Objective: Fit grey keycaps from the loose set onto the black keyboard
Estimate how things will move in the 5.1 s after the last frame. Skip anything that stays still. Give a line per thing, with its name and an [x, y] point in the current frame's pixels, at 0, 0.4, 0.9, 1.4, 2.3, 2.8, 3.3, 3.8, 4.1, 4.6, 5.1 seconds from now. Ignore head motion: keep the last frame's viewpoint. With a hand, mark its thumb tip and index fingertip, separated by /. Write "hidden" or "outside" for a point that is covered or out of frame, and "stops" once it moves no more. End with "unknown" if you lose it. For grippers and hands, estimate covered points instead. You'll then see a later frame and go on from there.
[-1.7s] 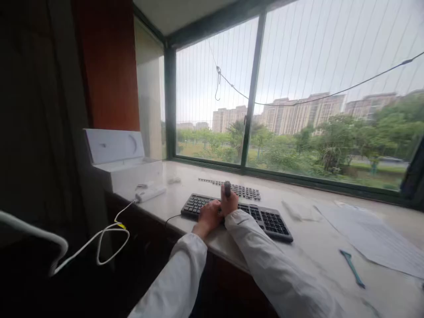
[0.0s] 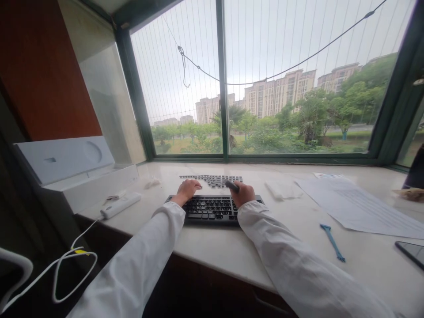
dark-handled screwdriver: [232, 186] [230, 188] [229, 188] [229, 189] [227, 189] [228, 189] [240, 179] [233, 182] [229, 182] [224, 186] [218, 188]
left hand: [201, 188]/[202, 188] [199, 189]/[200, 188] [199, 190]/[200, 189] [203, 181]/[203, 180] [205, 182]/[206, 180] [205, 179]/[205, 178] [207, 208]/[209, 206] [209, 213]/[210, 210] stops
right hand: [231, 185]/[232, 190] [229, 187]/[230, 191] [229, 187]/[231, 192] [229, 187]/[230, 191] [229, 188]/[230, 193] [229, 188]/[229, 191] [229, 178]/[233, 188] [220, 181]/[229, 192] [217, 179]/[223, 190] [214, 184]/[218, 193] [207, 185]/[212, 195]

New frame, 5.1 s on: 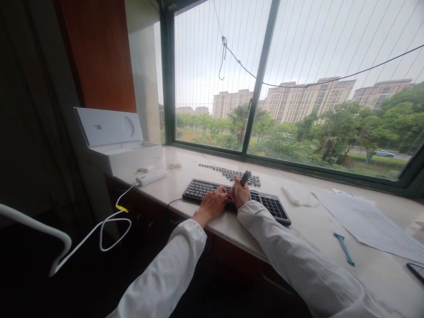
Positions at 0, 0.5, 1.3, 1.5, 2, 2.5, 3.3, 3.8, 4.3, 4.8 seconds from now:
dark-handled screwdriver: [244, 180] [238, 183] [235, 182] [242, 179] [239, 182] [241, 182] [247, 180] [249, 177] [251, 181] [247, 179]
right hand: [235, 176]/[237, 186] [230, 179]/[231, 190] [228, 179]/[230, 189] [233, 176]/[234, 186] [231, 178]/[232, 188] [233, 178]/[232, 188] [238, 175]/[239, 186] [243, 173]/[242, 183] [244, 176]/[243, 185] [241, 176]/[237, 184]

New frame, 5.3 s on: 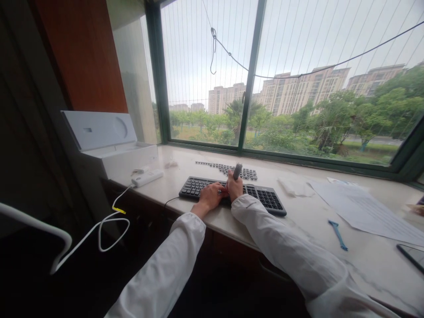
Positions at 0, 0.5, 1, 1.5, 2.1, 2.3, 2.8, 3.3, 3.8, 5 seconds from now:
dark-handled screwdriver: [237, 173] [233, 176] [232, 177] [233, 178] [231, 178] [230, 179] [238, 175] [242, 174] [242, 173] [248, 167]
right hand: [229, 171]/[230, 181] [226, 174]/[228, 184] [226, 173]/[228, 185] [228, 174]/[229, 185] [225, 174]/[227, 185] [224, 175]/[226, 185] [230, 172]/[230, 182] [235, 169]/[236, 179] [232, 171]/[233, 181] [240, 166]/[242, 176]

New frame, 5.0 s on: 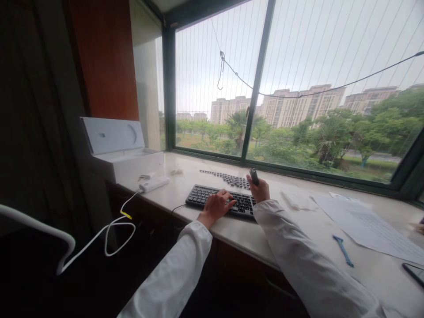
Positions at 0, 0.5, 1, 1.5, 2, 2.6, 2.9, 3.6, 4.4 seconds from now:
dark-handled screwdriver: [254, 178] [247, 194] [249, 193] [253, 195] [251, 196] [251, 197] [251, 197] [251, 196] [275, 181]
grey keycap: hidden [234, 202] [234, 199] [223, 178] hidden hidden hidden hidden hidden
left hand: [236, 202]/[232, 199] [239, 204]/[240, 199] [240, 201]/[241, 197] [225, 183]/[224, 181] [226, 181]/[226, 180] [227, 182]/[226, 180] [227, 182]/[225, 181] [232, 183]/[228, 180] [240, 212]/[239, 205]
right hand: [247, 177]/[248, 186] [240, 199]/[243, 204] [244, 197]/[245, 201] [259, 199]/[260, 201] [259, 200]/[258, 201] [259, 200]/[259, 201] [259, 200]/[259, 201] [259, 200]/[259, 201] [264, 179]/[261, 188]

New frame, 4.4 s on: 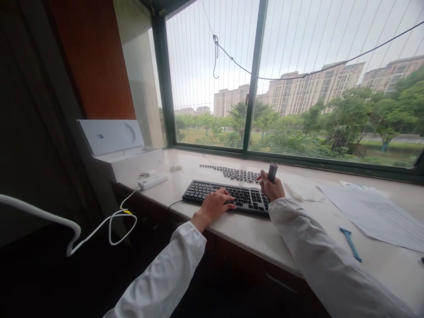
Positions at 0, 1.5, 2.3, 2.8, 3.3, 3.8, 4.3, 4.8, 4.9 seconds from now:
dark-handled screwdriver: [272, 173] [249, 180] [233, 188] [233, 188] [234, 187] [233, 187] [246, 180] stops
grey keycap: hidden hidden hidden hidden [216, 195] [218, 198] [218, 184] hidden hidden
left hand: [236, 207]/[236, 199] [232, 203]/[233, 202] [228, 202]/[231, 201] [232, 203]/[231, 201] [224, 195]/[225, 192] [227, 199]/[228, 194] [224, 186]/[224, 183] [227, 179]/[228, 177] [227, 178]/[228, 177]
right hand: [261, 172]/[258, 180] [238, 177]/[241, 187] [225, 186]/[230, 197] unknown

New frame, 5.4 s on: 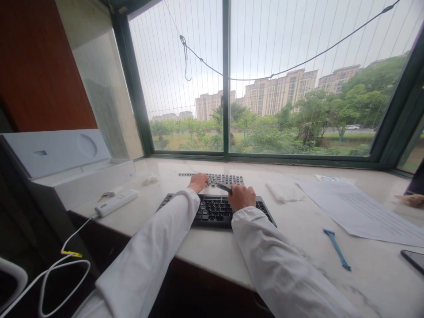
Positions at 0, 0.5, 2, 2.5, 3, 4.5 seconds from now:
dark-handled screwdriver: [225, 187] [225, 188] hidden [220, 190] [213, 191] [214, 189]
left hand: [207, 186]/[208, 184] [203, 184]/[204, 183] [200, 218]/[202, 216] stops

